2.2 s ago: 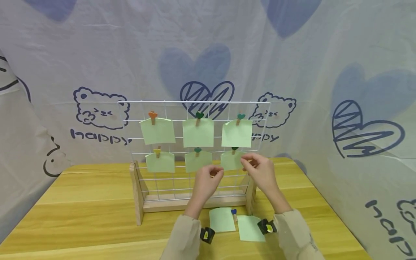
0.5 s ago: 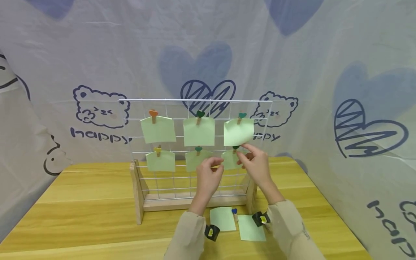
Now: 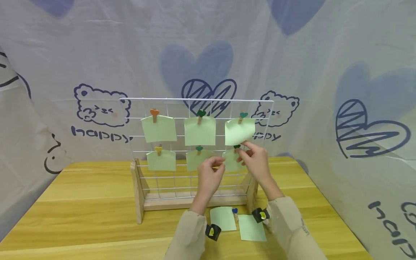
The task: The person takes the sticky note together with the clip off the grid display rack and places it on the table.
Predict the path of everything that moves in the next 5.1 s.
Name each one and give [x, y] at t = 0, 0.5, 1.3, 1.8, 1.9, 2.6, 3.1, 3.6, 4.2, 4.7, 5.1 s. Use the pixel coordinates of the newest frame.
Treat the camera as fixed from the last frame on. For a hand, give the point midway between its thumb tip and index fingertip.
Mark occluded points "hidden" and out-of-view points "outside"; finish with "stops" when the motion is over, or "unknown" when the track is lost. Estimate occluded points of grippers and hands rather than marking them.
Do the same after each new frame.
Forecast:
light green sticky note: [233, 161] [234, 163] [234, 163] [235, 164] [235, 165] [232, 167] [230, 169] [226, 173] [220, 178] [215, 183] [210, 186]
dark green heart clip: [237, 148] [237, 148] [238, 148] [240, 147] [240, 148] [238, 155] [237, 160] [233, 165] [230, 172] [227, 177] [223, 183]
left hand: [222, 161] [224, 162] [224, 162] [224, 163] [224, 164] [222, 166] [219, 168] [215, 172] [210, 177] [203, 181] [199, 185]
right hand: [234, 145] [233, 148] [234, 146] [236, 144] [236, 145] [234, 152] [234, 158] [230, 163] [226, 170] [224, 175] [219, 180]

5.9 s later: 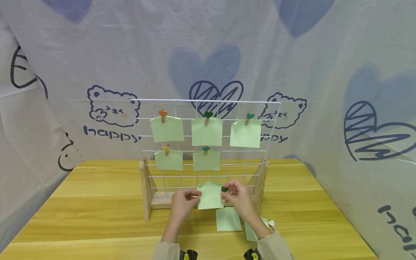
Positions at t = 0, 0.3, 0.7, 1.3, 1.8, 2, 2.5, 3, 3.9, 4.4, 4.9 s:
light green sticky note: [210, 196] [208, 198] [207, 202] [203, 205] [198, 209] [196, 211] [196, 213] [196, 217] stops
dark green heart clip: [224, 191] [222, 195] [220, 199] [218, 204] [213, 205] [213, 206] [211, 210] [209, 215] [211, 217] stops
left hand: [199, 192] [198, 194] [197, 198] [193, 202] [189, 205] [187, 206] [187, 209] [187, 212] [186, 215] [186, 214] [185, 208]
right hand: [220, 188] [218, 191] [217, 196] [215, 199] [211, 200] [210, 201] [209, 205] [207, 208] [210, 209] [210, 210] [210, 205]

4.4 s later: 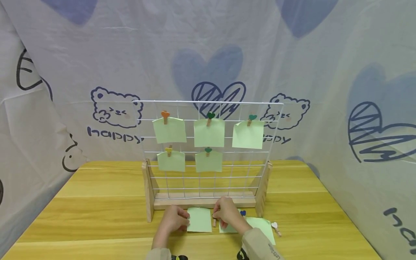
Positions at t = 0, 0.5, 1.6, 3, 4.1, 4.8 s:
left hand: [189, 216] [188, 209] [192, 192] [199, 176] [199, 166] [196, 161]
right hand: [212, 211] [213, 207] [209, 188] [208, 166] [208, 151] [208, 148]

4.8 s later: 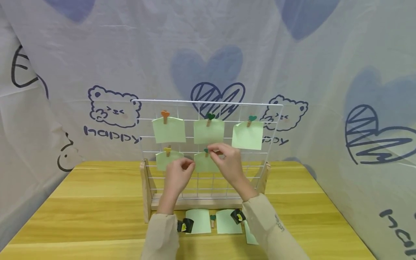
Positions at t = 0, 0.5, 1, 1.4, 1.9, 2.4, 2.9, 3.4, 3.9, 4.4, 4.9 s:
light green sticky note: [205, 162] [205, 162] [206, 163] [206, 164] [205, 165] [205, 165] [205, 166] [206, 167] [205, 171] [202, 174] [199, 177]
teal heart clip: [206, 152] [206, 152] [207, 152] [207, 151] [208, 152] [208, 151] [208, 152] [210, 152] [211, 153] [210, 158] [209, 164]
left hand: [194, 162] [196, 160] [199, 161] [200, 163] [199, 163] [199, 164] [199, 165] [198, 166] [194, 169] [192, 173] [189, 175]
right hand: [207, 149] [206, 148] [206, 148] [204, 149] [204, 149] [205, 148] [206, 148] [207, 148] [208, 150] [208, 156] [206, 162]

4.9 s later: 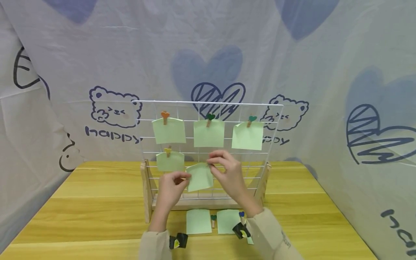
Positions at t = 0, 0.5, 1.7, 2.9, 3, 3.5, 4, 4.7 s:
light green sticky note: [200, 177] [196, 181] [185, 191] [171, 203] [171, 204] [167, 214] [164, 218] [165, 224]
teal heart clip: [209, 164] [207, 173] [199, 190] [192, 204] [192, 205] [187, 213] [182, 219] [183, 224]
left hand: [189, 175] [185, 179] [176, 189] [162, 200] [162, 202] [157, 211] [154, 216] [156, 220]
right hand: [206, 162] [203, 169] [196, 185] [190, 199] [190, 200] [185, 207] [180, 212] [182, 216]

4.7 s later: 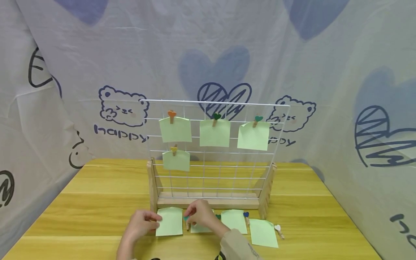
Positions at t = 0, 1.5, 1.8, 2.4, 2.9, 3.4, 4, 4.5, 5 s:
left hand: [161, 218] [162, 218] [163, 215] [166, 204] [168, 193] [171, 183] [169, 170] [164, 160] [164, 156]
right hand: [186, 215] [186, 216] [186, 214] [186, 199] [185, 184] [183, 170] [182, 155] [178, 150] [175, 148]

